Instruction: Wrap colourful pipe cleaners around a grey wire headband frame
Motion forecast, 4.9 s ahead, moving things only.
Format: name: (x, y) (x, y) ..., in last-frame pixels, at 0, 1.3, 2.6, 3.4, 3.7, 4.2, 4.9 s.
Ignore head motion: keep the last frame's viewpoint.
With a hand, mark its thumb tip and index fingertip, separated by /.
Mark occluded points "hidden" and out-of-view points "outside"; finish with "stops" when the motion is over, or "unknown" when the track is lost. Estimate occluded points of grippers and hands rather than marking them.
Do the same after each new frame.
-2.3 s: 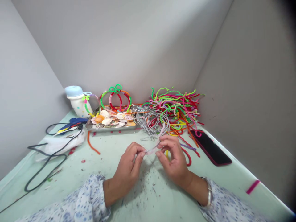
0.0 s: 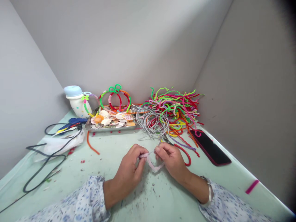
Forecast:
pale pink pipe cleaner: (154, 169) (154, 169) (156, 165) (158, 163) (158, 162) (158, 160) (161, 145)
right hand: (156, 147)/(158, 157) (156, 149)/(155, 151) (154, 151)/(155, 153) (155, 151)/(155, 153) (155, 151)/(155, 154) (153, 153)/(154, 155) (150, 154)/(152, 157)

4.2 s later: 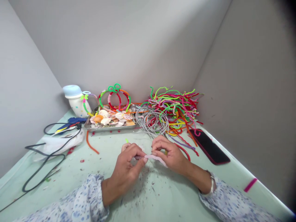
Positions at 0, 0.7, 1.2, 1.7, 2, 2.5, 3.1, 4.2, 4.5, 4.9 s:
pale pink pipe cleaner: (157, 158) (160, 144) (161, 141) (160, 143) (161, 141) (162, 141) (162, 139) (156, 141) (153, 141) (150, 149)
left hand: (146, 157)/(146, 161) (149, 158)/(147, 161) (146, 156)/(146, 160) (147, 158)/(146, 162) (146, 158)/(145, 163) (146, 159)/(144, 164) (147, 160)/(147, 161) (146, 155)/(148, 159) (146, 154)/(148, 158) (144, 152)/(146, 154)
right hand: (152, 152)/(153, 154) (149, 153)/(151, 156) (150, 151)/(153, 154) (148, 153)/(150, 158) (148, 153)/(151, 160) (147, 155)/(150, 160) (149, 152)/(152, 159) (149, 150)/(152, 156) (149, 149)/(150, 151) (151, 150)/(147, 148)

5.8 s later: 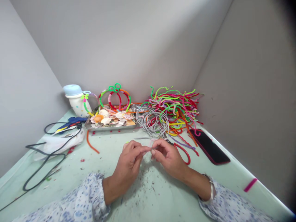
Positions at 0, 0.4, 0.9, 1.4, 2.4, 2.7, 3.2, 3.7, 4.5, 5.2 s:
grey wire headband with green and purple wrapping: (149, 150) (149, 150) (149, 152) (149, 151) (144, 147) (144, 147) (143, 146) (146, 149) (149, 150) (149, 151)
pale pink pipe cleaner: (155, 141) (158, 139) (161, 137) (161, 137) (156, 135) (154, 136) (148, 152) (154, 162) (163, 171) (166, 173)
left hand: (143, 152)/(151, 149) (144, 152)/(151, 150) (146, 153)/(150, 151) (146, 153)/(149, 151) (142, 147)/(143, 149) (142, 147)/(143, 148) (140, 146)/(141, 148) (143, 149)/(145, 153) (145, 152)/(147, 157) (146, 153)/(147, 158)
right hand: (152, 151)/(153, 150) (152, 151)/(153, 151) (152, 152)/(153, 152) (152, 152)/(153, 152) (157, 150)/(156, 148) (150, 155)/(146, 148) (153, 153)/(149, 155) (152, 148)/(152, 156) (153, 145)/(154, 153) (152, 147)/(154, 154)

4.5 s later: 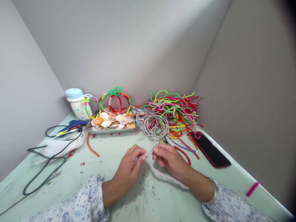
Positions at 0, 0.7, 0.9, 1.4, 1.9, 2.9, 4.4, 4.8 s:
grey wire headband with green and purple wrapping: (149, 154) (149, 155) (149, 155) (149, 155) (147, 153) (139, 144) (144, 141) (143, 141)
pale pink pipe cleaner: (163, 175) (166, 177) (167, 181) (167, 178) (155, 172) (170, 161) (169, 164) (172, 158)
left hand: (145, 155)/(147, 160) (146, 156)/(147, 162) (146, 156)/(148, 163) (146, 155)/(147, 163) (143, 152)/(146, 157) (133, 145)/(133, 142) (146, 140)/(148, 141) (147, 141)/(149, 142)
right hand: (153, 148)/(154, 156) (152, 150)/(154, 158) (152, 150)/(154, 158) (153, 149)/(154, 157) (153, 157)/(149, 158) (156, 146)/(151, 145) stops

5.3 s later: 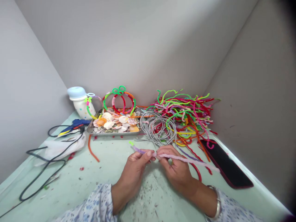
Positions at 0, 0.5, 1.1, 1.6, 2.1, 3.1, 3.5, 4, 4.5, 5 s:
grey wire headband with green and purple wrapping: (148, 152) (150, 155) (149, 156) (149, 156) (149, 158) (149, 161) (149, 158) stops
pale pink pipe cleaner: (185, 160) (180, 150) (176, 147) (170, 144) stops
left hand: (152, 152)/(154, 153) (153, 154)/(155, 156) (154, 156)/(155, 157) (156, 160)/(157, 159) (159, 162)/(156, 161) (159, 163)/(157, 164) (154, 157)/(157, 162) (155, 159)/(156, 165) (160, 163)/(156, 164) (149, 156)/(151, 164)
right hand: (160, 156)/(157, 157) (159, 154)/(158, 159) (158, 155)/(158, 156) (158, 156)/(158, 158) (157, 156)/(158, 161) (157, 157)/(158, 163) (157, 155)/(158, 160) (157, 156)/(159, 163) (157, 156)/(158, 163) (161, 155)/(161, 160)

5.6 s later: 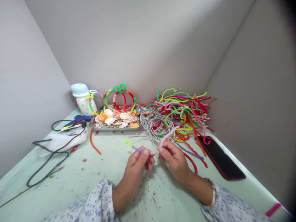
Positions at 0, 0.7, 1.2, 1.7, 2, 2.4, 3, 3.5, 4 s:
grey wire headband with green and purple wrapping: (148, 152) (148, 149) (148, 148) (148, 161) (146, 158) (145, 156) (146, 155) (148, 153) (149, 154)
pale pink pipe cleaner: (167, 136) (166, 138) (165, 139) (160, 141) (167, 138) (167, 137) (168, 139) (170, 143) (171, 145)
left hand: (149, 149)/(153, 158) (149, 149)/(149, 156) (150, 151)/(150, 156) (155, 159)/(156, 165) (154, 158)/(155, 161) (151, 156)/(152, 158) (149, 158)/(152, 157) (150, 158)/(151, 160) (149, 160)/(152, 161)
right hand: (160, 148)/(160, 154) (158, 148)/(159, 155) (157, 148)/(159, 156) (158, 155)/(160, 162) (159, 153)/(158, 158) (157, 154)/(156, 158) (155, 153)/(154, 159) (154, 154)/(154, 160) (153, 153)/(156, 162)

